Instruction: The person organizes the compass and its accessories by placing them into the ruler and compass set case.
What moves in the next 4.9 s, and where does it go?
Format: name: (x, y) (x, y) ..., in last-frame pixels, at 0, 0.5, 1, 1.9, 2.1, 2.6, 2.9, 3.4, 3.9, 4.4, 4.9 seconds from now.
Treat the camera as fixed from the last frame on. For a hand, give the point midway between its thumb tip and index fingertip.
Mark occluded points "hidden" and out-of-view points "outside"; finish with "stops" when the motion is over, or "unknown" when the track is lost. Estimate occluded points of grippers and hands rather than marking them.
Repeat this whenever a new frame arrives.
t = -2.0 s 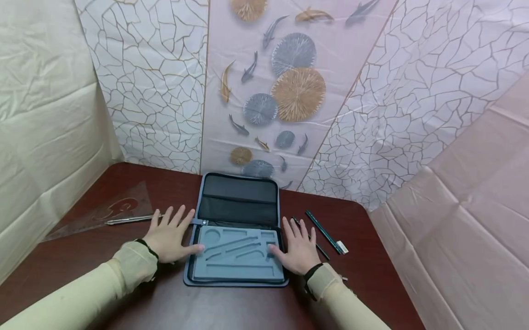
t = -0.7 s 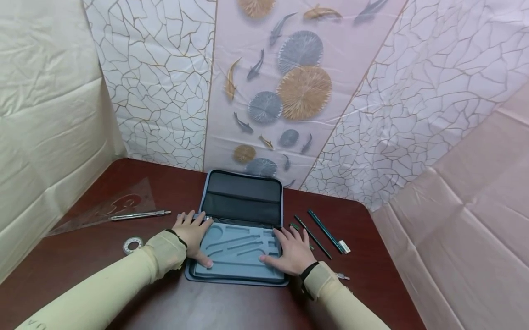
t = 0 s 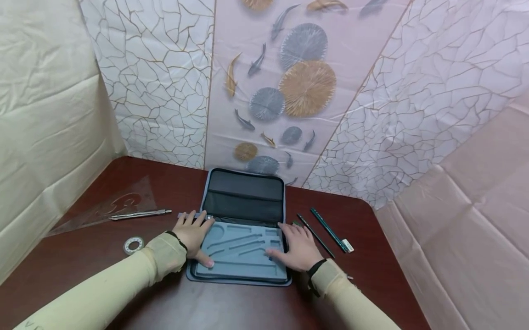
small green rectangular lead case: (296, 225) (295, 223) (296, 226) (294, 225) (295, 224) (272, 222) (245, 227) (234, 227) stops
right hand: (280, 235) (300, 221) (300, 227) (299, 226) (300, 226) (278, 222) (252, 227) (239, 227) (238, 228) (244, 230) (299, 221)

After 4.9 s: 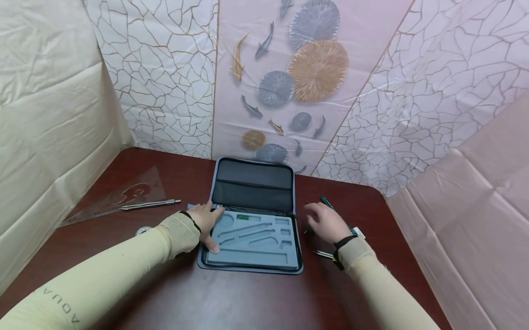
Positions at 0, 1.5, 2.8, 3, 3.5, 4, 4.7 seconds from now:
small green compass accessory: hidden (321, 231) (293, 215) (271, 214) (253, 217) stops
right hand: (309, 211) (325, 229) (297, 215) (275, 215) (257, 218) (259, 220) (264, 219)

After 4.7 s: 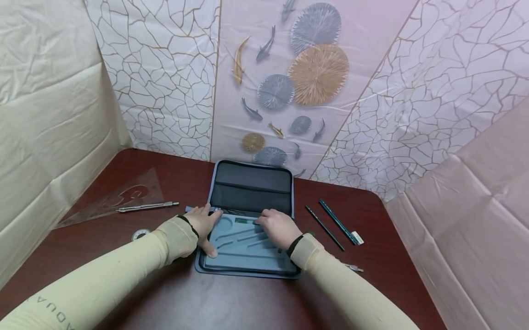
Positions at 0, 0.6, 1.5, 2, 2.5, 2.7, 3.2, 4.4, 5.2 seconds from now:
dark green pencil: (325, 228) (325, 228) (325, 228) (324, 228) (324, 228) (325, 228) (325, 228) (327, 225) (263, 256)
right hand: (263, 223) (264, 224) (267, 223) (304, 213) (328, 222) (330, 225) (330, 228) (331, 224) (272, 254)

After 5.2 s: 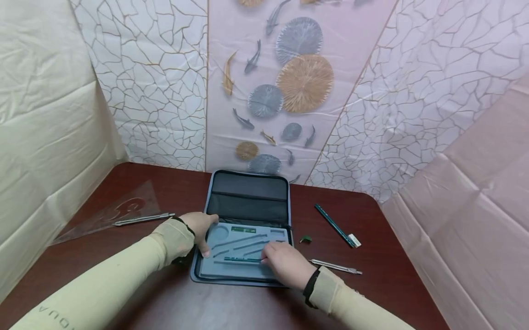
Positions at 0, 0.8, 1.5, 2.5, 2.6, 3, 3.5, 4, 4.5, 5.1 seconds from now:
dark green pencil: (259, 261) (249, 271) stops
teal green pencil: (333, 226) (333, 226) (333, 226) (333, 226) (333, 226) (333, 226) (310, 217) stops
right hand: (268, 259) (258, 271) (256, 271) (308, 225) (318, 223) (331, 224) (331, 226) (333, 226) stops

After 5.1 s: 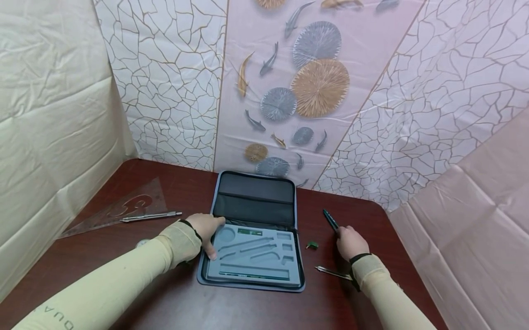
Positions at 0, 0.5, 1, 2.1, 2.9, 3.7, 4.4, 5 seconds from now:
teal green pencil: (338, 231) (338, 238) (338, 235) (267, 268) (255, 273) stops
right hand: (342, 235) (345, 239) (341, 236) (272, 266) (262, 272) stops

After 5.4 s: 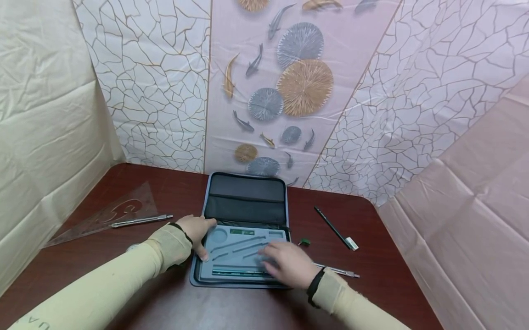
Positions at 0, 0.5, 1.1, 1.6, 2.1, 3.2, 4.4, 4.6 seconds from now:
dark green pencil: (333, 228) (333, 228) (333, 228) (324, 226) (324, 224) (310, 226) (252, 269) (252, 271)
right hand: (266, 256) (319, 224) (333, 229) (336, 231) (335, 229) (330, 226) (262, 266) (261, 267)

